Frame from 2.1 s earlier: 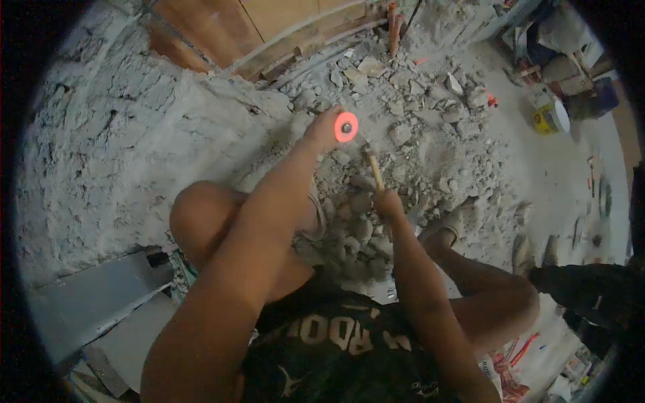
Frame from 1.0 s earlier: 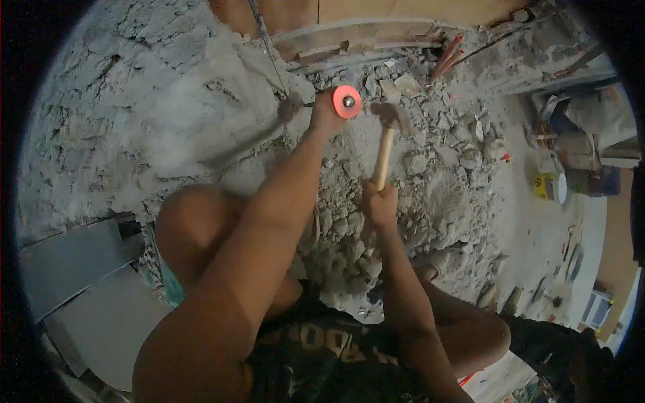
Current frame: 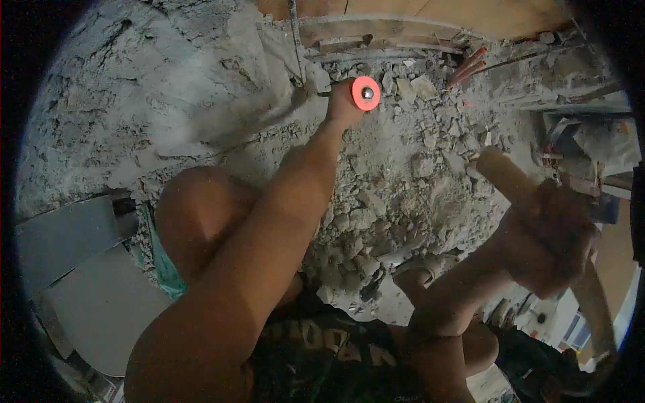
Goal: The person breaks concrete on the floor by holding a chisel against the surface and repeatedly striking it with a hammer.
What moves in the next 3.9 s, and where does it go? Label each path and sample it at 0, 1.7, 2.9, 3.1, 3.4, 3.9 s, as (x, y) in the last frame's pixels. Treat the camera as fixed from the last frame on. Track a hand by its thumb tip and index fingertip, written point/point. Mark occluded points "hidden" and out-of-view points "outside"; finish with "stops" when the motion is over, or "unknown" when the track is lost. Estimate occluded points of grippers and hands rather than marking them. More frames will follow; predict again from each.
wooden-handled claw hammer: (571, 260) (400, 162) (535, 269) (384, 160) (536, 223) (389, 164)
right hand: (579, 232)/(571, 216) (381, 192)/(383, 190) (506, 219)/(505, 220) (366, 180)/(371, 179) (485, 184)/(493, 182) (371, 193)/(375, 189)

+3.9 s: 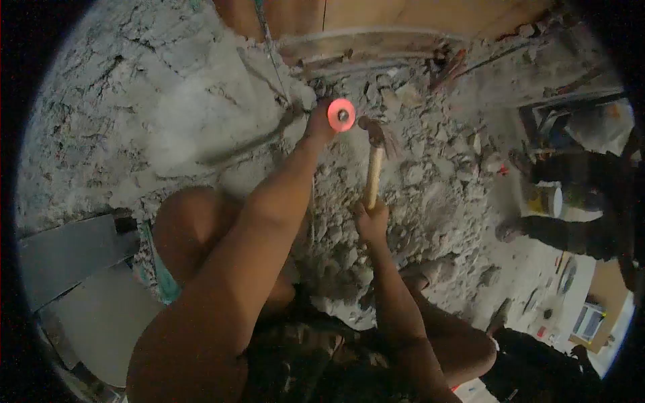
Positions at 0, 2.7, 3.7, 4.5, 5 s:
chisel with orange hand guard: (338, 114) (326, 121) (326, 121) (315, 113) (338, 122)
wooden-handled claw hammer: (374, 173) (533, 276) (349, 176) (366, 200) (366, 196)
left hand: (350, 118)/(346, 104) (288, 149)/(285, 153) (290, 140)/(291, 148) (342, 122)/(335, 112) (347, 124)/(348, 109)
right hand: (358, 203)/(362, 198) (523, 242)/(510, 239) (339, 202)/(346, 196) (363, 224)/(368, 219) (363, 217)/(369, 217)

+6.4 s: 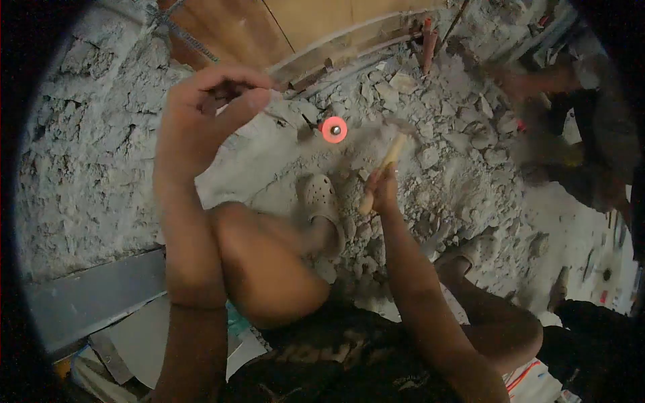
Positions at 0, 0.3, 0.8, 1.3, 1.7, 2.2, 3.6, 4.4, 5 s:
chisel with orange hand guard: (331, 128) (331, 128) (343, 124) (353, 118) (353, 132) (380, 135) (365, 158) (374, 153) (376, 149)
wooden-handled claw hammer: (389, 161) (356, 161) (394, 195) (396, 200) (397, 200) (397, 200) (397, 200) (432, 205) (438, 213)
left hand: (263, 94)/(266, 80) (269, 77)/(276, 58) (351, 135)/(349, 110) (362, 128)/(360, 117) (365, 142)/(363, 134) (386, 162)/(392, 154) (376, 171)/(378, 160) (384, 159)/(385, 149) (385, 155)/(385, 146)
right hand: (378, 167)/(370, 177) (357, 168)/(351, 183) (394, 212)/(400, 217) (393, 218)/(399, 208) (396, 207)/(396, 222) (395, 219)/(396, 215) (395, 207)/(397, 216) (411, 207)/(411, 210) (417, 208)/(414, 213)

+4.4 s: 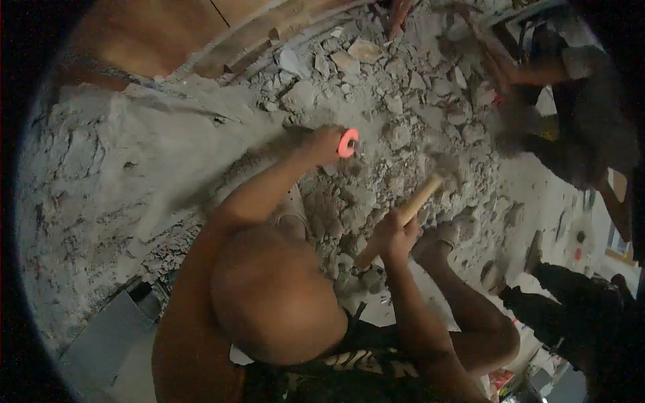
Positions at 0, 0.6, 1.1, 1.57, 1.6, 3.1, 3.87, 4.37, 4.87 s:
wooden-handled claw hammer: (416, 204) (425, 214) (409, 215) (378, 204) (393, 207) (414, 213) (367, 199) (351, 200) (412, 215)
right hand: (391, 207)/(391, 209) (400, 209)/(396, 214) (387, 215)/(386, 221) (358, 211)/(357, 213) (374, 211)/(373, 213) (388, 204)/(388, 203) (348, 210)/(348, 211) (336, 208)/(335, 212) (391, 203)/(390, 207)

